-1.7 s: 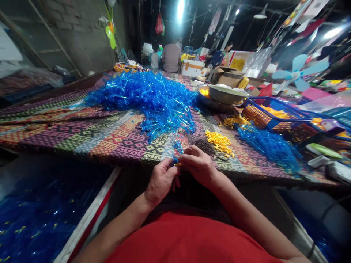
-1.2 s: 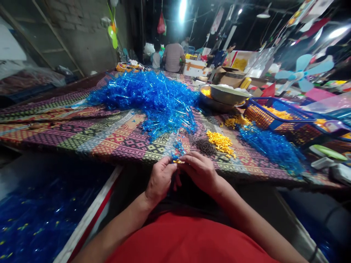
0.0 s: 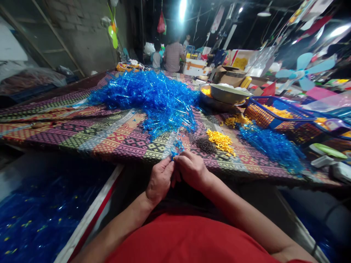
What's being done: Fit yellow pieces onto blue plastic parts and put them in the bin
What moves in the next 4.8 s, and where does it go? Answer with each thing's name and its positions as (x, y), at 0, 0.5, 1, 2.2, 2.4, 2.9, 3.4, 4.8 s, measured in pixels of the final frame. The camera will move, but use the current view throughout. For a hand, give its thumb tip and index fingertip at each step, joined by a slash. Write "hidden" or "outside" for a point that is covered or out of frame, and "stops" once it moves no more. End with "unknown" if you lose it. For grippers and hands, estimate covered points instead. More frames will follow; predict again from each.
translucent blue plastic tube: (173, 159) (161, 170) (168, 169) (179, 165) (179, 165) (179, 168) (174, 170) (170, 153)
small blue plastic cap: (178, 144) (178, 144) (180, 144) (180, 148) (180, 148) (179, 149) (178, 148) (163, 142)
left hand: (176, 162)/(181, 166) (163, 157)/(167, 164) (169, 158)/(168, 156) (183, 161)/(181, 149) (182, 161)/(180, 148) (181, 161)/(182, 152) (177, 157)/(178, 147) (179, 149)/(175, 146)
right hand: (178, 163)/(174, 164) (171, 156)/(168, 156) (182, 147)/(181, 142) (185, 156)/(184, 151) (184, 157)/(182, 151) (181, 158)/(182, 157) (176, 159)/(175, 161) (174, 167)/(175, 171)

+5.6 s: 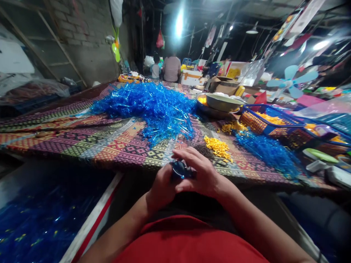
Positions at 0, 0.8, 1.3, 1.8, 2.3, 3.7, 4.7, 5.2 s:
translucent blue plastic tube: (179, 171) (176, 187) (174, 197) (180, 179) (182, 176) (181, 176) (171, 169) (178, 174)
small blue plastic cap: (185, 172) (185, 169) (183, 176) (187, 170) (186, 173) (190, 166) (162, 161) (182, 167)
left hand: (182, 177)/(182, 171) (180, 182)/(188, 185) (178, 186)/(190, 196) (183, 182)/(185, 171) (181, 183)/(186, 173) (181, 184)/(185, 176) (178, 173)/(179, 165) (184, 180)/(184, 175)
right hand: (178, 191)/(175, 158) (189, 178)/(182, 163) (188, 183)/(180, 178) (188, 176)/(182, 164) (187, 177)/(184, 170) (190, 168)/(187, 165) (185, 179)/(181, 182) (186, 185)/(184, 159)

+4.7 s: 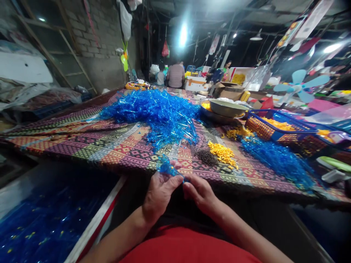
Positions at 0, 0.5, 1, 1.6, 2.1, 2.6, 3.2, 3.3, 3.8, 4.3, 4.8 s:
translucent blue plastic tube: (173, 172) (180, 178) (152, 184) hidden hidden hidden hidden hidden hidden hidden hidden
small blue plastic cap: (164, 164) (184, 171) (154, 179) hidden hidden hidden hidden hidden hidden hidden hidden
translucent blue plastic tube: hidden hidden hidden hidden hidden hidden hidden hidden (182, 139) (183, 144) (166, 159)
left hand: (180, 177)/(181, 169) (185, 185)/(186, 179) (149, 185)/(149, 179) (152, 148)/(151, 140) (171, 150)/(168, 147) (169, 150)/(164, 143) (168, 149)/(163, 139) (167, 148)/(162, 138) (164, 145)/(160, 138) (181, 149)/(184, 139) (169, 146)/(171, 149)
right hand: (187, 183)/(183, 186) (187, 189)/(186, 163) (174, 182)/(170, 165) (188, 160)/(185, 158) (187, 158)/(185, 158) (186, 143)/(185, 136) (185, 134)/(185, 130) (182, 135)/(182, 131) (183, 141)/(182, 136) (189, 135)/(179, 136) (223, 156)/(221, 156)

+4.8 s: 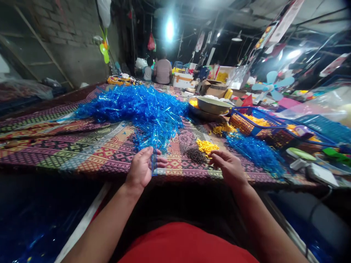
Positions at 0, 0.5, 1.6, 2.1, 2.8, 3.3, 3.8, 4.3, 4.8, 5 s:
translucent blue plastic tube: (154, 162) (174, 180) (182, 191) (177, 192) (178, 193) (177, 196) (158, 193) (147, 187) (147, 191) (145, 191)
small yellow plastic piece: hidden hidden hidden (196, 172) (184, 174) (176, 176) (160, 172) (147, 166) (148, 170) (146, 170)
left hand: (157, 148)/(159, 151) (180, 169)/(179, 169) (189, 179)/(187, 180) (183, 179)/(182, 180) (182, 182)/(183, 180) (182, 184)/(184, 180) (164, 171)/(165, 179) (149, 166)/(151, 174) (151, 169)/(153, 177) (149, 170)/(152, 178)
right hand: (211, 155)/(209, 154) (213, 160)/(211, 163) (220, 163)/(218, 167) (200, 166)/(196, 168) (190, 172)/(189, 173) (182, 178)/(178, 180) (172, 152)/(170, 154) (168, 149)/(163, 148) (168, 147)/(163, 147) (167, 146)/(164, 147)

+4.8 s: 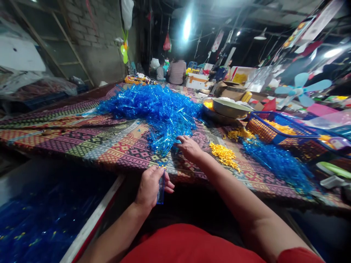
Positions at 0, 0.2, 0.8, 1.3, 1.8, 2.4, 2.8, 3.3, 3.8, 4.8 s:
translucent blue plastic tube: (161, 188) (159, 188) (164, 189) (180, 193) (187, 199) (186, 195) (186, 195) (192, 182) (192, 182) (195, 180)
small yellow plastic piece: (163, 167) (161, 167) (166, 168) (183, 173) (192, 178) (190, 176) (191, 175) (194, 174) (195, 176) (198, 179)
small blue plastic cap: (178, 142) (177, 146) (175, 157) (191, 165) stops
left hand: (166, 167)/(167, 175) (164, 168)/(166, 176) (169, 169)/(169, 176) (185, 173)/(184, 182) (195, 180)/(194, 186) (192, 177)/(192, 185) (193, 175)/(193, 183) (195, 175)/(195, 182) (194, 176)/(194, 178) (199, 180)/(200, 180)
right hand: (181, 147)/(176, 147) (180, 146)/(177, 146) (177, 160)/(178, 158) (211, 168)/(208, 168) (213, 167)/(211, 169) (209, 164)/(209, 166) (208, 167)/(206, 166) (203, 178)/(202, 178) (202, 178)/(202, 182) (204, 178)/(205, 182)

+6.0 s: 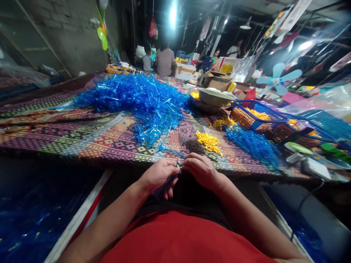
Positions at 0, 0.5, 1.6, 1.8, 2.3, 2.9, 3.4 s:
translucent blue plastic tube: (167, 183) (169, 183) (167, 186) (167, 186) (167, 188) (169, 183) (172, 172)

